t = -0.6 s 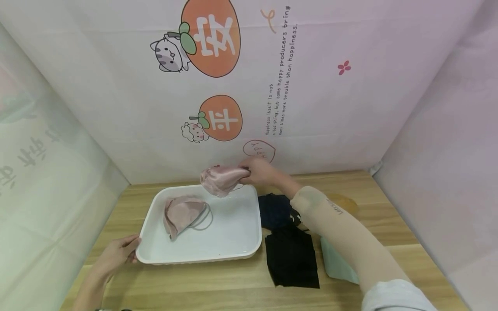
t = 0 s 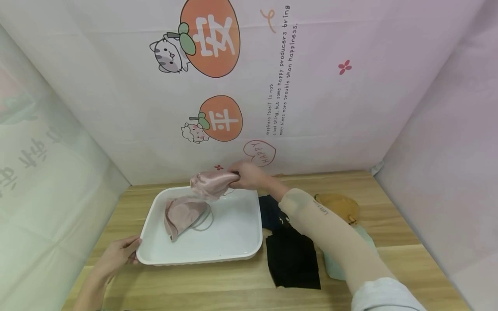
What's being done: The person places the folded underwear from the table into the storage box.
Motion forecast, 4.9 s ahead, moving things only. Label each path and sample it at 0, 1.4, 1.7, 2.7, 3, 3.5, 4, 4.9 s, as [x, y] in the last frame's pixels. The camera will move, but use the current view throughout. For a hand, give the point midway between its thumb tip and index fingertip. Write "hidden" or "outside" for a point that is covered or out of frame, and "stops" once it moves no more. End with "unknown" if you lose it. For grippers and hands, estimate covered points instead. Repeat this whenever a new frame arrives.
pink satin bra: [211, 184] [206, 199] [209, 204] [212, 209] stops
right hand: [232, 183] [227, 196] [229, 200] [227, 204] [228, 202] [228, 198] [233, 193] [240, 187]

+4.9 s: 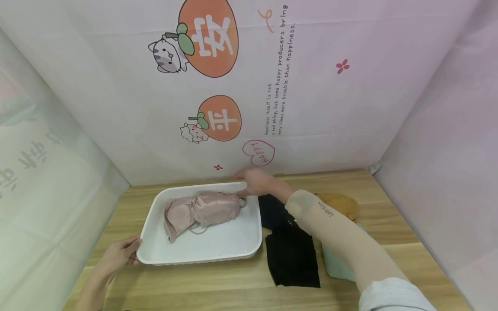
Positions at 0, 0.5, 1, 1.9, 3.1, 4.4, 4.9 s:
right hand: [239, 187] [244, 184] [252, 182] [263, 178] [280, 179] [289, 193] [290, 199]

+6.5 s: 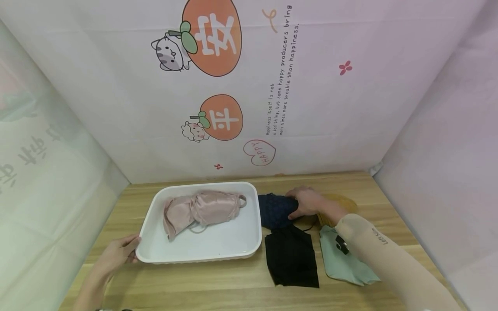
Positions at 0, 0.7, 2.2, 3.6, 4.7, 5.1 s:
navy blue bra: [279, 210] [278, 210] [277, 184] [256, 166] [212, 175] [203, 185]
right hand: [291, 207] [293, 207] [293, 183] [277, 167] [232, 171] [223, 178]

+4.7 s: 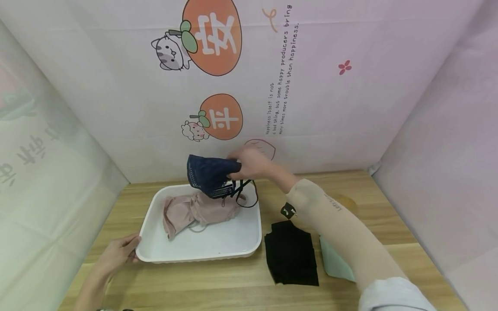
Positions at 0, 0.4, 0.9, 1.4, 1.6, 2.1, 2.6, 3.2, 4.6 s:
navy blue bra: [212, 175] [203, 184] [215, 192] [225, 203] [226, 206] stops
right hand: [232, 170] [223, 178] [232, 184] [241, 191] [242, 193] [242, 197] [244, 198] [244, 194] [276, 180]

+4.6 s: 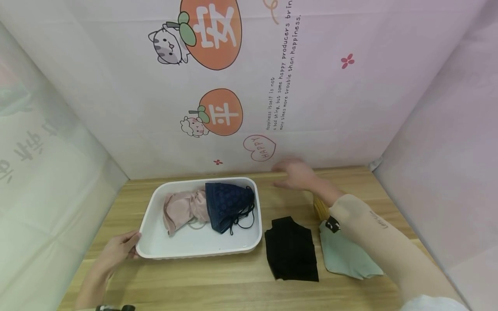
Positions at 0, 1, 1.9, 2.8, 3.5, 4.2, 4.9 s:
mustard yellow bra: [321, 207] [321, 207] [321, 207] [321, 207] [321, 207] [334, 205] [333, 203]
right hand: [277, 177] [302, 177] [321, 181] [333, 188] [339, 196] [344, 199] [343, 201]

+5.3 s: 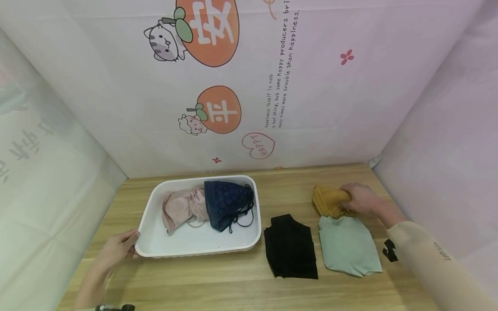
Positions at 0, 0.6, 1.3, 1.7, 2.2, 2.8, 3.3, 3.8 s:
mustard yellow bra: [331, 200] [330, 195] [325, 183] [318, 178] [310, 171] [293, 161] [273, 153] [250, 152]
right hand: [343, 199] [346, 194] [340, 177] [334, 172] [325, 164] [308, 153] [288, 145] [265, 145]

